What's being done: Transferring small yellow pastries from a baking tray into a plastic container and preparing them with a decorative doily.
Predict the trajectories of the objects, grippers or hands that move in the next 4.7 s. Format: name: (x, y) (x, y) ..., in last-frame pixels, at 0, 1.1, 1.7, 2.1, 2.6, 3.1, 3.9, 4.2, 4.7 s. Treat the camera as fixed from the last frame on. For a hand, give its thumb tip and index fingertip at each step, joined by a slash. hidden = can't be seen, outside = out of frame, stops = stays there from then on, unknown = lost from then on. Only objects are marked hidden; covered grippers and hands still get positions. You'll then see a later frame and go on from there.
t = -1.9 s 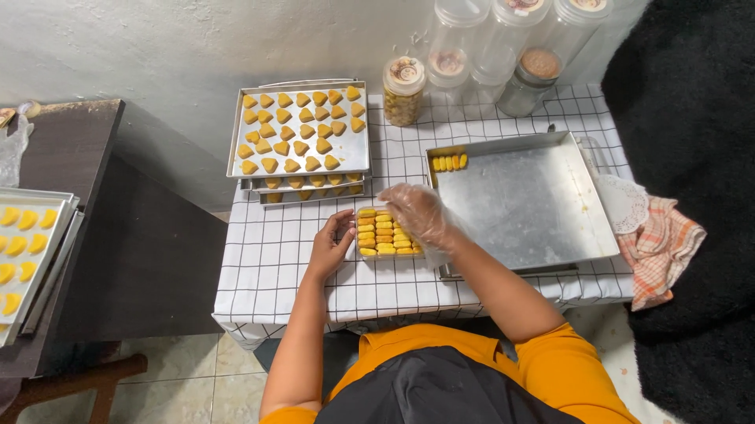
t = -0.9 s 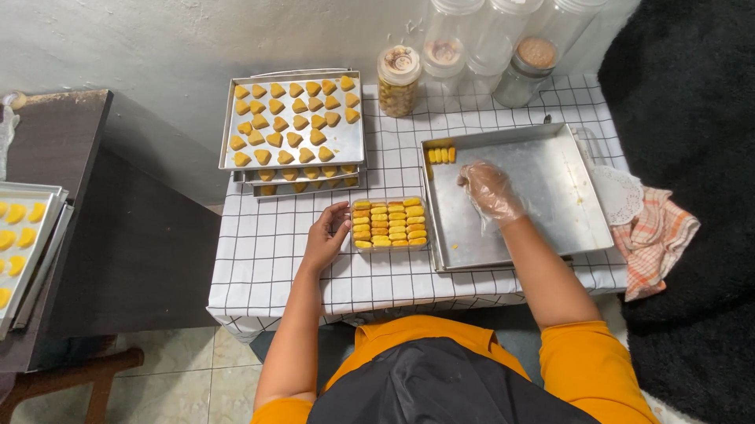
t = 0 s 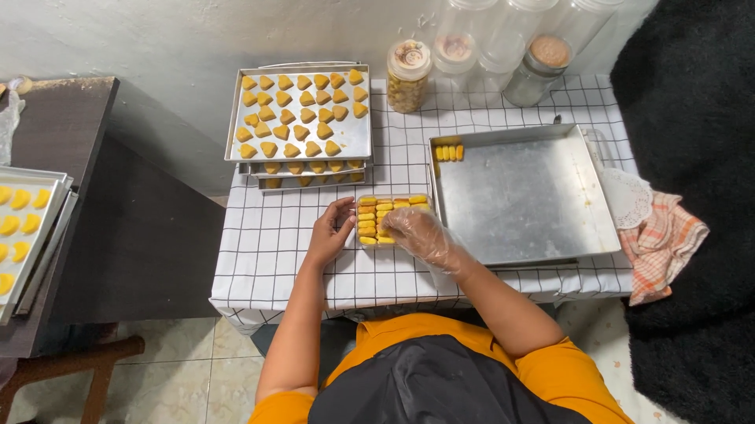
small yellow pastry: (459, 152) (460, 153) (462, 165) (391, 211) (382, 224) hidden hidden hidden hidden
small yellow pastry: (452, 153) (452, 153) (452, 153) (452, 153) (452, 153) (452, 153) (456, 161) (459, 169) (381, 213)
right hand: (390, 231)/(386, 229) (461, 184)/(456, 157) (460, 178)/(458, 172) (394, 220)/(390, 217) (388, 227)/(385, 226) (451, 163)/(439, 154) (449, 170)/(453, 157) (457, 180)/(454, 172) (385, 214)/(382, 213)

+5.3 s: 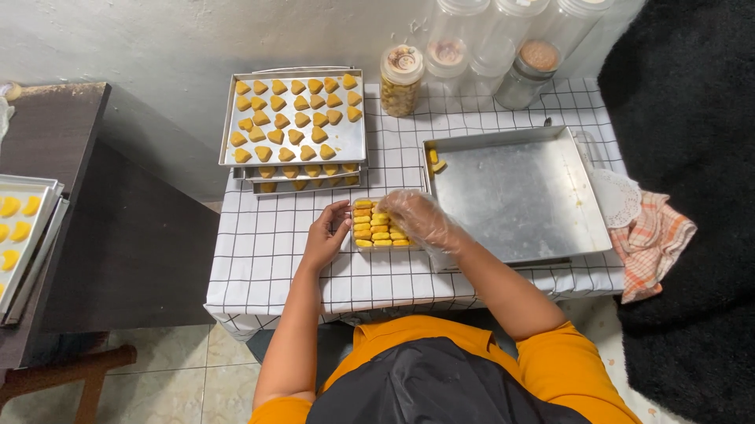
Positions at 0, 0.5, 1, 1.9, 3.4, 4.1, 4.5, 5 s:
small yellow pastry: (439, 166) (439, 166) (442, 177) (443, 170) (434, 172) (440, 178) (396, 194) (399, 224)
right hand: (390, 215)/(383, 216) (448, 170)/(437, 160) (441, 183)/(441, 176) (445, 178)/(445, 170) (435, 180)/(428, 161) (439, 183)/(440, 179) (397, 196)/(393, 189) (401, 235)/(400, 229)

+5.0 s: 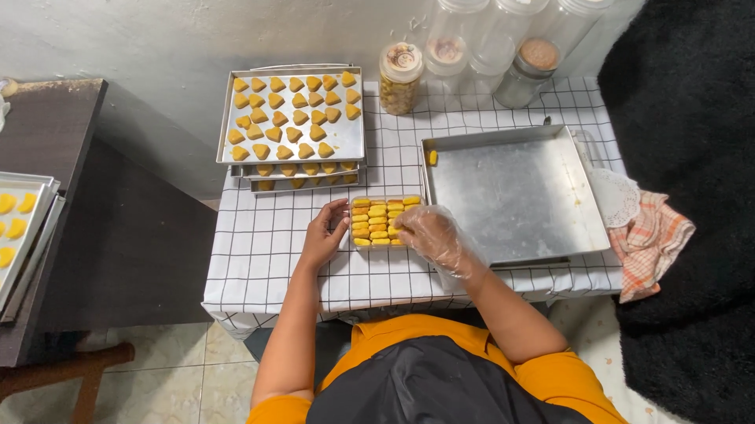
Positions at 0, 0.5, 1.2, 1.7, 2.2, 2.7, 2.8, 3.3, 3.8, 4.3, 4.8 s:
small yellow pastry: (433, 157) (433, 157) (435, 163) (442, 174) (395, 216) (396, 210) (417, 183) (430, 165) (438, 172) (393, 211) (396, 215)
right hand: (399, 234)/(398, 228) (407, 219)/(403, 215) (433, 182)/(431, 159) (441, 183)/(439, 175) (392, 225)/(395, 227) (397, 213)/(401, 216) (415, 187)/(410, 186) (432, 178)/(425, 159) (440, 178)/(435, 173) (397, 219)/(393, 216) (411, 223)/(406, 220)

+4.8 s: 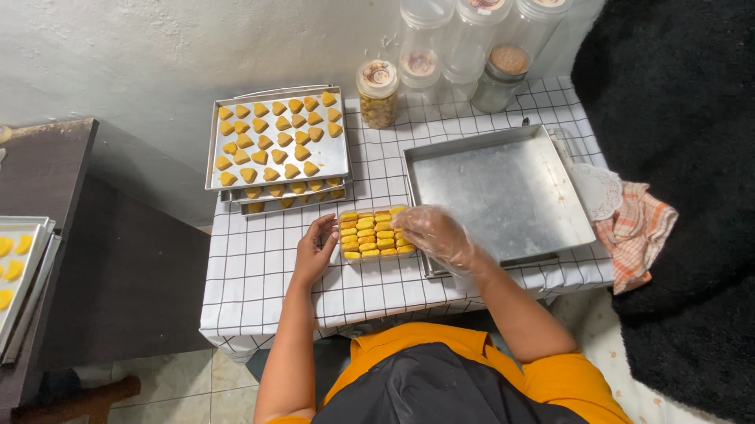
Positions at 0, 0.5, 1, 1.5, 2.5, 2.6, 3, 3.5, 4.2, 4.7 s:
deep metal baking tray: (498, 198) (498, 198) (504, 205) (515, 203) (590, 180) (590, 181) (582, 195) (587, 203) (567, 211) (512, 200)
shallow metal tray with crumbs: hidden (495, 269) (495, 269) (495, 269) (495, 269) (495, 269) (463, 220) (456, 203) (483, 189) (520, 206)
left hand: (336, 234)/(334, 215) (321, 224)/(318, 207) (307, 217)/(299, 199) (380, 273)/(338, 217) (407, 280)/(399, 273) (420, 277)/(407, 274) (432, 266)/(424, 273) (396, 243)/(392, 248) (405, 230)/(394, 201) (458, 240)/(445, 210)
right hand: (399, 232)/(394, 229) (566, 231)/(585, 213) (571, 230)/(596, 222) (593, 229)/(583, 230) (676, 259)/(664, 242) (675, 259)/(662, 243) (666, 271)/(652, 249) (671, 277)/(654, 258) (619, 255)/(637, 251) (594, 250)/(578, 246)

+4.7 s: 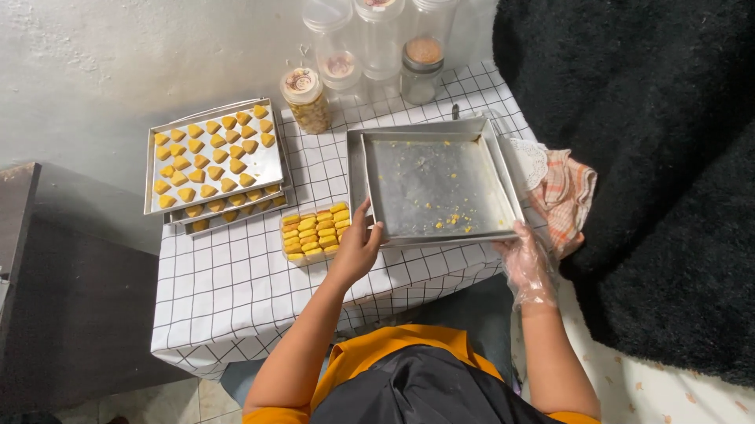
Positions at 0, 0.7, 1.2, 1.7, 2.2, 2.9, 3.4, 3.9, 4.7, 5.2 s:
deep metal baking tray: (436, 183) (410, 186) (261, 264) (178, 345) (204, 322) (211, 301) (205, 303) stops
shallow metal tray with crumbs: (436, 186) (414, 194) (272, 265) (186, 345) (212, 325) (219, 307) stops
clear plastic container of pastries: (316, 233) (316, 233) (316, 233) (316, 233) (316, 233) (316, 233) (311, 235) (323, 229) (397, 181) (397, 181)
left hand: (382, 226)/(369, 201) (324, 226)/(299, 200) (176, 299)/(181, 285) (82, 391)/(92, 379) (119, 342)/(128, 330) (132, 306)/(104, 294) (307, 277)/(293, 209) (325, 259)/(324, 196) (391, 208)/(398, 149) (389, 206)/(376, 145)
right hand: (519, 219)/(508, 218) (505, 223)/(497, 219) (396, 261)/(372, 228) (449, 221)/(436, 215) (460, 225)/(451, 217) stops

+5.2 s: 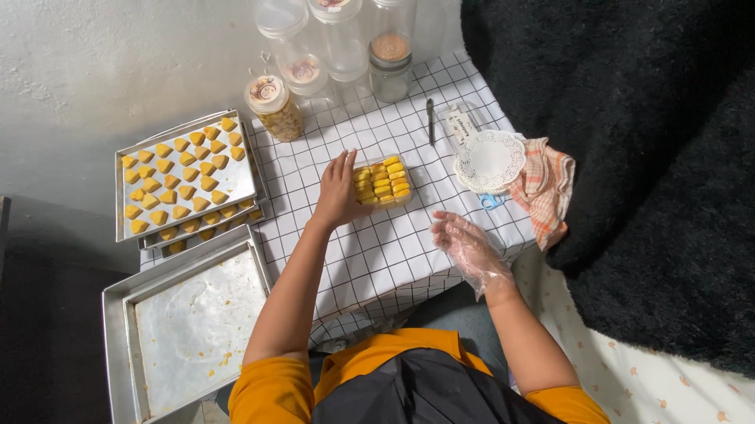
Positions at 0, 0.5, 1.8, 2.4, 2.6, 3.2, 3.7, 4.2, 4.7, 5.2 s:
white paper doily: (490, 161) (490, 161) (480, 166) (418, 208) (391, 232) (378, 240) (380, 249) (377, 244) (375, 246) (375, 191)
left hand: (372, 210)/(353, 149) (372, 219)/(328, 179) (278, 261)/(277, 239) (344, 236)/(342, 212) (365, 245)/(362, 218) (357, 245)/(356, 223) (357, 244)/(355, 226) (356, 244)/(355, 232) (356, 240)/(351, 226) (350, 189)/(347, 179)
right hand: (449, 226)/(435, 213) (460, 214)/(461, 199) (489, 186)/(502, 170) (434, 219)/(446, 190) (409, 240)/(411, 213) (404, 242)/(402, 216) (400, 240)/(400, 221) (393, 243)/(394, 220) (390, 236)/(390, 220) (386, 164)/(390, 152)

